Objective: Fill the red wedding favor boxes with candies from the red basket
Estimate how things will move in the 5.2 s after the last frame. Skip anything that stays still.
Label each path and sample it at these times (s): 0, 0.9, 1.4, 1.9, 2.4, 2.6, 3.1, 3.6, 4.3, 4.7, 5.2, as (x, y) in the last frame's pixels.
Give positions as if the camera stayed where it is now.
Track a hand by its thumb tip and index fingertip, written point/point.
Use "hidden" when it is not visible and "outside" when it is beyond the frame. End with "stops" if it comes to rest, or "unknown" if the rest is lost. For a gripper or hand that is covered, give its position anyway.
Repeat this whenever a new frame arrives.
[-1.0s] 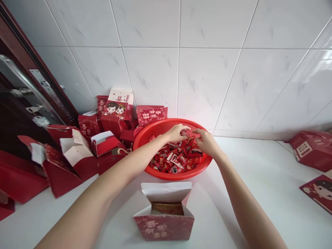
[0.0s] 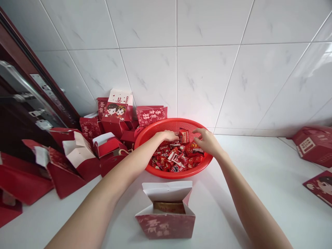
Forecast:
handful of red wrapped candies: (196, 138) (195, 139) (194, 134) (185, 135) (187, 134) (188, 133) (190, 132) (191, 132) (197, 129) (197, 126) (194, 128)
right hand: (196, 138)/(191, 133) (193, 137)/(190, 133) (189, 136)/(191, 135) (184, 138)/(189, 137) (186, 138)/(188, 136) (187, 136)/(188, 134) (187, 132)/(185, 133) (188, 133)/(187, 134) (189, 129)/(191, 128) (190, 128)/(190, 125) (187, 130)/(185, 128)

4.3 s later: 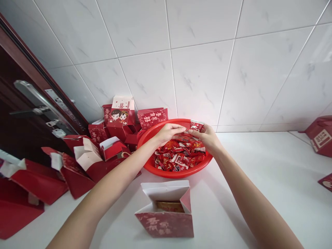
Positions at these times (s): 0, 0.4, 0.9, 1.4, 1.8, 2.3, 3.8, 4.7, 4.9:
left hand: (187, 131)/(186, 130) (185, 126)/(184, 128) (185, 127)/(184, 128) (186, 126)/(184, 132) (188, 130)/(184, 136) (168, 148)/(170, 150) (174, 141)/(169, 142) (172, 147)/(169, 148) (172, 144)/(169, 145)
right hand: (187, 129)/(190, 128) (187, 128)/(188, 125) (185, 130)/(184, 128) (184, 134)/(184, 130) (182, 136)/(183, 133) stops

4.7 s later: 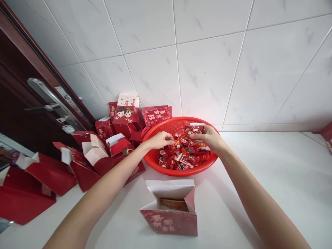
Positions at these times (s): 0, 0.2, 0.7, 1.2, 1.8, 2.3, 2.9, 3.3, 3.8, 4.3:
left hand: (176, 145)/(173, 146) (176, 142)/(173, 143) (173, 154)/(176, 152) (176, 157)/(181, 151) (185, 141)/(181, 133) (186, 141)/(185, 132) (186, 137)/(184, 133) (179, 137)/(180, 138) (172, 165)/(185, 150) (172, 165)/(182, 151)
right hand: (188, 136)/(190, 132) (188, 135)/(190, 133) (188, 135)/(189, 131) (188, 135)/(190, 132) (191, 130)/(190, 127) (190, 132)/(190, 130) (192, 129)/(192, 128) (192, 129)/(192, 128) (191, 131)/(191, 130) (191, 132)/(190, 130)

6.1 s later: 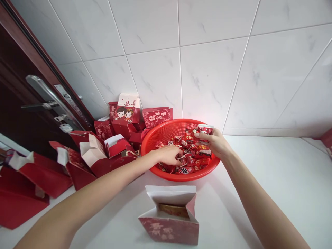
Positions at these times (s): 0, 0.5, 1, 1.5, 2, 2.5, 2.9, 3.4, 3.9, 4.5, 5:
handful of red wrapped candies: (202, 131) (203, 130) (203, 131) (202, 130) (204, 129) (204, 130) (206, 128) (207, 128) (206, 128) (203, 129) (199, 144)
candy with black character on wrapper: (184, 170) (183, 166) (181, 142) (184, 141) (178, 129) (183, 134) (189, 128) (189, 129) (188, 129) (183, 133) (168, 152)
small red and gold candy: hidden hidden hidden (189, 134) (191, 132) (191, 133) (196, 128) (195, 128) (195, 129) (191, 132) (183, 151)
left hand: (181, 164)/(180, 160) (184, 168)/(178, 167) (186, 137)/(183, 139) (186, 136)/(184, 136) (178, 128)/(175, 130) (187, 139)/(187, 134) (178, 144)/(184, 137) (168, 162)/(173, 166) (164, 161)/(167, 153) (179, 141)/(178, 134) (168, 152)/(171, 140)
right hand: (193, 134)/(195, 132) (195, 132)/(195, 130) (194, 132)/(195, 131) (193, 131)/(196, 130) (196, 129)/(198, 129) (195, 130)/(196, 129) (200, 125)/(204, 126) (200, 126)/(203, 126) (199, 127)/(202, 125) (196, 129)/(197, 126) (183, 147)/(185, 137)

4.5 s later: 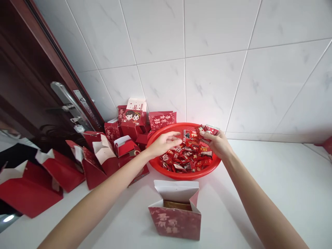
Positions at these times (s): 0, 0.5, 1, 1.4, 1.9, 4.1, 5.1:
open red floral favor box: (176, 211) (176, 211) (176, 211) (180, 215) (178, 217) (189, 230) (189, 230)
handful of red wrapped candies: (206, 132) (202, 144) (192, 180) (190, 194) (189, 196) (189, 191) (208, 191)
candy with black character on wrapper: (187, 135) (177, 148) (170, 179) (165, 194) (170, 202) hidden (194, 208)
small red and gold candy: (194, 135) (188, 151) (183, 207) hidden hidden outside (177, 201)
left hand: (183, 142)/(183, 136) (175, 150)/(177, 140) (168, 195)/(173, 198) (171, 201)/(177, 191) (172, 200)/(178, 192) outside (180, 183)/(185, 189)
right hand: (200, 131)/(201, 129) (189, 145)/(190, 138) (185, 183)/(181, 173) (182, 197)/(176, 183) (179, 199)/(171, 190) (182, 199)/(172, 193) (195, 200)/(186, 190)

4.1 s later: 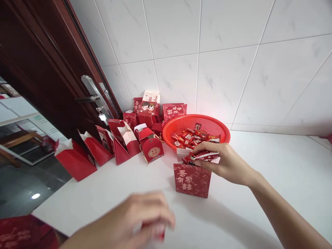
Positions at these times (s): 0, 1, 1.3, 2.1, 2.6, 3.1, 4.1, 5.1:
open red floral favor box: (192, 177) (192, 177) (192, 177) (204, 182) (200, 179) (201, 178) (213, 184) (205, 184)
handful of red wrapped candies: (203, 157) (218, 157) (218, 157) (218, 157) (211, 157) (211, 157) (234, 157) (264, 207)
small red and gold candy: (155, 230) (196, 162) (196, 161) hidden hidden hidden hidden hidden
left hand: (164, 239)/(173, 248) (197, 151)/(201, 155) (195, 153)/(203, 151) (198, 171)/(201, 172) (180, 163)/(200, 150) (184, 169)/(198, 140) (196, 187)/(220, 158) (193, 198)/(206, 172)
right hand: (198, 162)/(191, 158) (208, 163)/(201, 157) (209, 162)/(201, 156) (212, 160)/(207, 158) (206, 159)/(200, 158) (205, 160)/(199, 159) (222, 164)/(219, 157) (259, 218)/(241, 215)

